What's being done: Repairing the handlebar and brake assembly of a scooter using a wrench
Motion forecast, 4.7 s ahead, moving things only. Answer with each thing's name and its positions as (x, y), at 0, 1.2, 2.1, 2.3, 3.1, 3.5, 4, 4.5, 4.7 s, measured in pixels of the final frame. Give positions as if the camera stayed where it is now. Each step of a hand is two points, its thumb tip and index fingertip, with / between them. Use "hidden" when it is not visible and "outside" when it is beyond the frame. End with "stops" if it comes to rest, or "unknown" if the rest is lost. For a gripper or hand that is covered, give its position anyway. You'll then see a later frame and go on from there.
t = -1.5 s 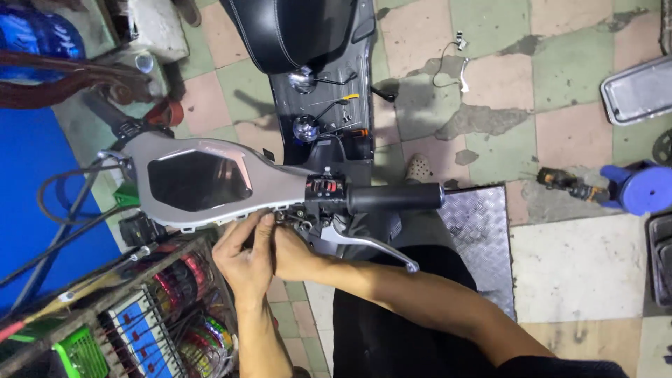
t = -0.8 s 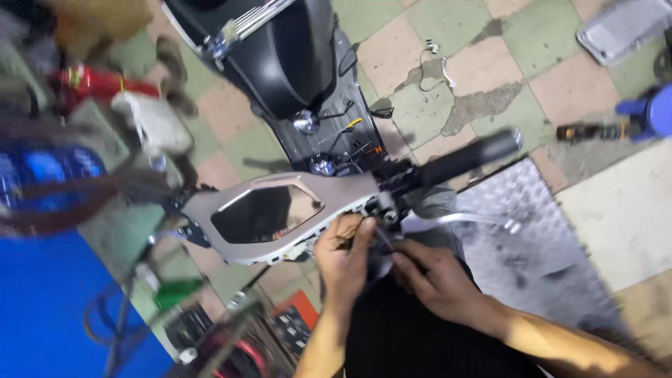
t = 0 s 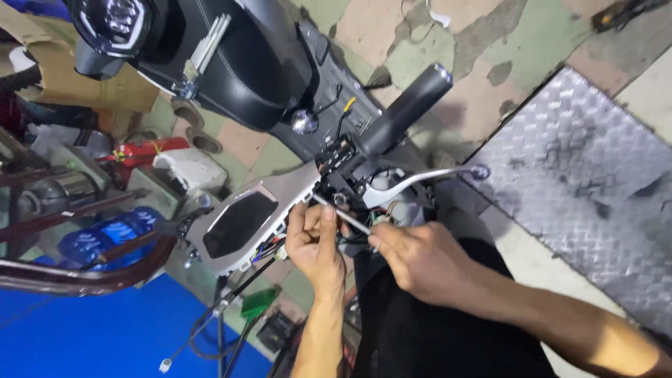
silver hex wrench: (344, 216) (299, 218) (343, 209) (346, 209) (342, 212) (349, 207) (344, 212) (322, 214) (296, 218)
left hand: (329, 210)/(313, 200) (285, 256)/(272, 243) (341, 213)/(316, 191) (342, 212)/(315, 189) (334, 206)/(317, 201) (340, 206)/(318, 201) (332, 208)/(323, 207) (319, 223)/(297, 201) (292, 267)/(284, 253)
right hand: (375, 240)/(378, 248) (285, 239)/(297, 257) (361, 236)/(389, 259) (365, 231)/(394, 252) (361, 243)/(388, 256) (377, 227)/(408, 241) (369, 235)/(383, 255) (343, 257)/(352, 272) (271, 242)/(295, 263)

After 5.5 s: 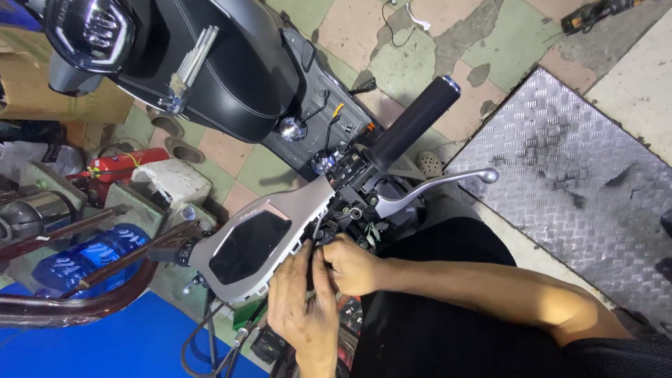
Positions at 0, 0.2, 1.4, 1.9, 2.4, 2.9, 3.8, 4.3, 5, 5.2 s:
silver hex wrench: (316, 233) (322, 232) (369, 228) (355, 242) (321, 240) (313, 236) (356, 231) (364, 228) (348, 240) (313, 233)
left hand: (315, 252)/(307, 245) (321, 250)/(311, 240) (340, 219)/(343, 226) (334, 216)/(353, 231) (324, 272)/(311, 261) (307, 265)/(301, 247) (361, 234)/(347, 242) (364, 229)/(344, 242) (348, 236)/(323, 217) (333, 253)/(313, 239)
right hand: (317, 268)/(330, 272) (331, 279)/(331, 275) (399, 251)/(422, 254) (368, 272)/(387, 287) (319, 283)/(317, 287) (316, 270)/(323, 275) (384, 266)/(406, 265) (394, 255)/(419, 256) (364, 273)/(388, 288) (322, 283)/(338, 288)

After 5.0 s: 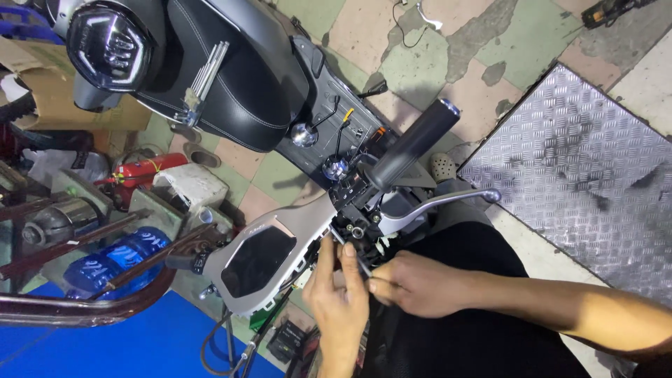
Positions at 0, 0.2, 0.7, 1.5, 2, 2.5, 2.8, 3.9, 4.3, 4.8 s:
silver hex wrench: (353, 255) (319, 248) (323, 245) (362, 245) (369, 245) (363, 245) (352, 263) (356, 258) (355, 251) (317, 256)
left hand: (352, 253)/(328, 233) (336, 272)/(316, 258) (316, 268)/(307, 263) (361, 246)/(351, 253) (365, 245)/(336, 246) (359, 244)/(350, 254) (339, 246)/(351, 249) (346, 243)/(349, 264) (348, 242)/(345, 266) (298, 287)/(297, 280)
right hand: (369, 287)/(393, 303) (329, 295)/(344, 300) (325, 285)/(339, 289) (388, 279)/(411, 285) (399, 270)/(429, 279) (392, 272)/(425, 282) (366, 288)/(395, 302) (373, 279)/(393, 298) (371, 283)/(396, 298) (310, 283)/(316, 293)

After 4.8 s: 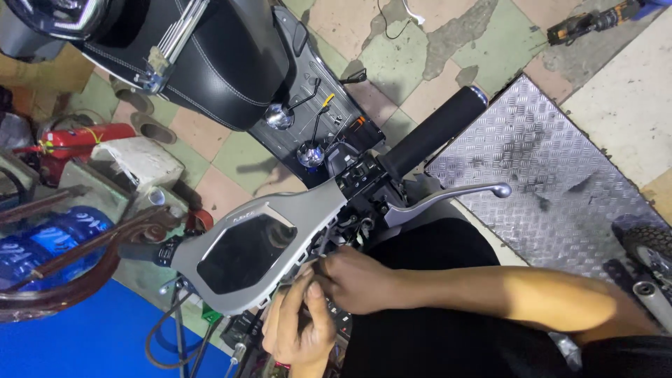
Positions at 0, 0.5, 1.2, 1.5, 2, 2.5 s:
silver hex wrench: (321, 250) (327, 248) (368, 241) (367, 240) (363, 242) (356, 254)
left hand: (311, 285)/(307, 276) (340, 272)/(325, 261) (358, 236)/(331, 216) (353, 231)/(339, 220) (354, 233)/(355, 245) (344, 239)/(348, 248)
right hand: (309, 277)/(313, 288) (318, 287)/(328, 291) (399, 263)/(428, 284) (391, 265)/(421, 286) (383, 278)/(413, 271) (364, 284)/(390, 289)

